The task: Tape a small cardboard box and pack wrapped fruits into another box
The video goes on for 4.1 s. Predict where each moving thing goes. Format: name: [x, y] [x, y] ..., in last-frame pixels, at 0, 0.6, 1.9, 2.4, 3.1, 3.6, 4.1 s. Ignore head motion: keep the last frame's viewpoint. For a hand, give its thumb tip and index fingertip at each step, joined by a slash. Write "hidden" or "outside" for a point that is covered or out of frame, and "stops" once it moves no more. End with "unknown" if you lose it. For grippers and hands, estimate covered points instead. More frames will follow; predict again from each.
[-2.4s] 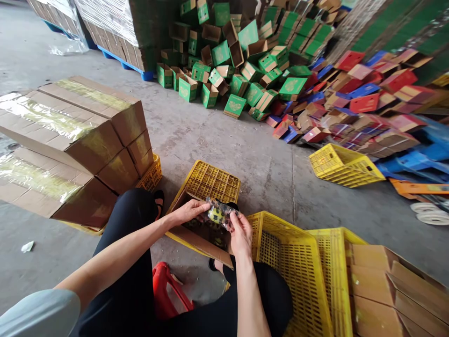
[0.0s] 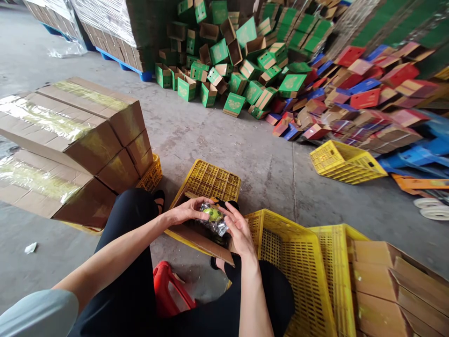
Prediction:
plastic-wrapped green fruit: [213, 216] [212, 218] [218, 224] [221, 225] [215, 229] [215, 229] hidden
left hand: [209, 217]/[214, 204] [210, 211]/[208, 211] [208, 214]/[211, 214] [194, 224]/[195, 225] [194, 219]/[199, 220] [192, 225]/[193, 227] [201, 218]/[206, 220]
right hand: [227, 215]/[224, 203] [216, 221]/[215, 207] [224, 222]/[221, 219] [233, 225]/[225, 218] [221, 224]/[215, 217] [219, 222]/[213, 217] [216, 220]/[215, 213]

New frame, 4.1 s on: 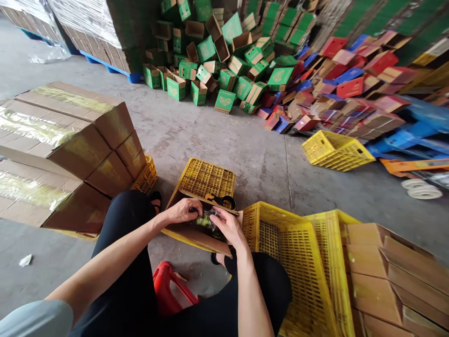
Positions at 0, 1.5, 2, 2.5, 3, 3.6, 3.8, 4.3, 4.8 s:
plastic-wrapped green fruit: [204, 219] [210, 210] [210, 213] [206, 226] [211, 226] hidden hidden hidden hidden
plastic-wrapped green fruit: hidden hidden hidden hidden [200, 220] [200, 216] [208, 210] [210, 209] [211, 207]
left hand: [197, 215]/[201, 216] [203, 209]/[205, 202] [204, 205]/[206, 202] [190, 214]/[191, 215] unknown
right hand: [211, 216]/[210, 209] [223, 207]/[220, 197] [217, 214]/[215, 207] [210, 221]/[206, 216] [211, 215]/[213, 204] [209, 212]/[209, 211] [216, 209]/[218, 213] [222, 208]/[222, 195] [222, 205]/[219, 209]

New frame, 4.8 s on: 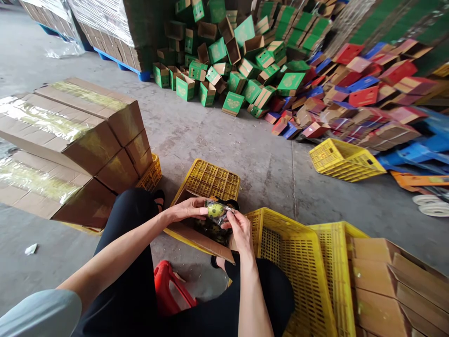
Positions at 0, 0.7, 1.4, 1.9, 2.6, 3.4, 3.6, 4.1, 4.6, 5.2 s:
plastic-wrapped green fruit: [216, 211] [211, 218] [215, 210] [216, 219] [213, 227] hidden hidden hidden hidden hidden
plastic-wrapped green fruit: hidden hidden hidden hidden hidden hidden hidden [202, 215] [205, 219] [214, 224]
left hand: [207, 208]/[215, 204] [209, 206]/[208, 213] [209, 208]/[210, 209] [211, 221]/[219, 208] [189, 204]/[197, 204] [201, 228]/[201, 226] [197, 223]/[198, 220] [196, 209]/[200, 206] [207, 207]/[207, 208] [193, 205]/[195, 201]
right hand: [228, 210]/[224, 213] [226, 210]/[221, 207] [227, 213]/[226, 199] [224, 209]/[222, 216] [218, 215]/[215, 215] [220, 227]/[215, 227] [226, 220]/[221, 222] [209, 224]/[208, 211] [212, 214]/[211, 218] [222, 217]/[218, 213]

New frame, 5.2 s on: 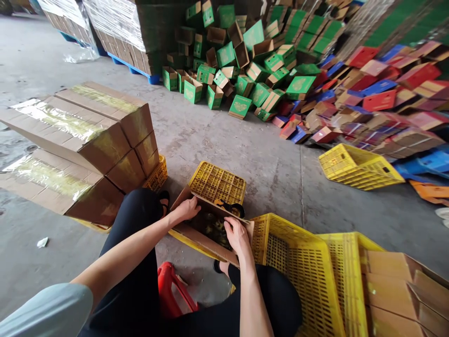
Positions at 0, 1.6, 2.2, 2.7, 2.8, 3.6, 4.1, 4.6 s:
plastic-wrapped green fruit: hidden hidden [206, 229] [209, 229] [210, 228] [215, 220] [214, 224] [210, 221]
right hand: [227, 222]/[223, 217] [224, 223]/[220, 217] [221, 217]/[215, 220] [221, 218]/[221, 227] [221, 218]/[221, 226] [222, 220]/[223, 224] [223, 219]/[226, 226] [219, 220]/[216, 214]

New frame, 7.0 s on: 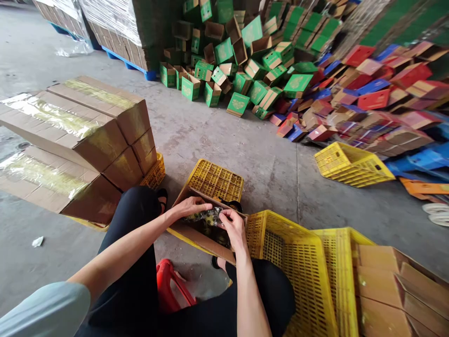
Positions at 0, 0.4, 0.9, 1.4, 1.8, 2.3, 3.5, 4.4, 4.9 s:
open brown cardboard box: [206, 227] [206, 227] [207, 224] [209, 228] [209, 228] [209, 228] [208, 234] stops
plastic-wrapped green fruit: [211, 217] [212, 214] [218, 224] hidden hidden hidden hidden hidden hidden
left hand: [210, 206]/[205, 209] [209, 217]/[205, 210] [198, 205]/[200, 202] [196, 220]/[211, 215] [194, 221]/[208, 216] [194, 220]/[209, 216] [195, 221]/[208, 218] [205, 208]/[205, 206] [207, 213]/[204, 206]
right hand: [220, 212]/[221, 213] [223, 212]/[222, 211] [206, 230]/[203, 236] unknown

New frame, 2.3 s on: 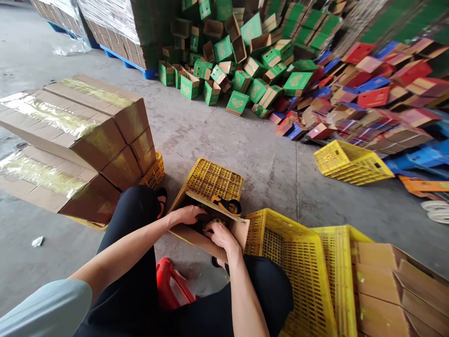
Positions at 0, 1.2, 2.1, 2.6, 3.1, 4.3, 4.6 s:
plastic-wrapped green fruit: hidden hidden [199, 216] [196, 217] [200, 213] [211, 216] [202, 214]
plastic-wrapped green fruit: hidden hidden [217, 232] [216, 236] [213, 232] [216, 245] [216, 238]
left hand: [193, 219]/[208, 215] [194, 220]/[207, 217] [204, 207]/[204, 205] [206, 212]/[203, 204] [204, 216]/[204, 208] [212, 201]/[210, 210] [204, 205]/[201, 208]
right hand: [210, 234]/[202, 234] [208, 237]/[198, 234] [217, 233]/[216, 219] [212, 237]/[213, 227] [219, 235]/[211, 223] [223, 210]/[215, 210] unknown

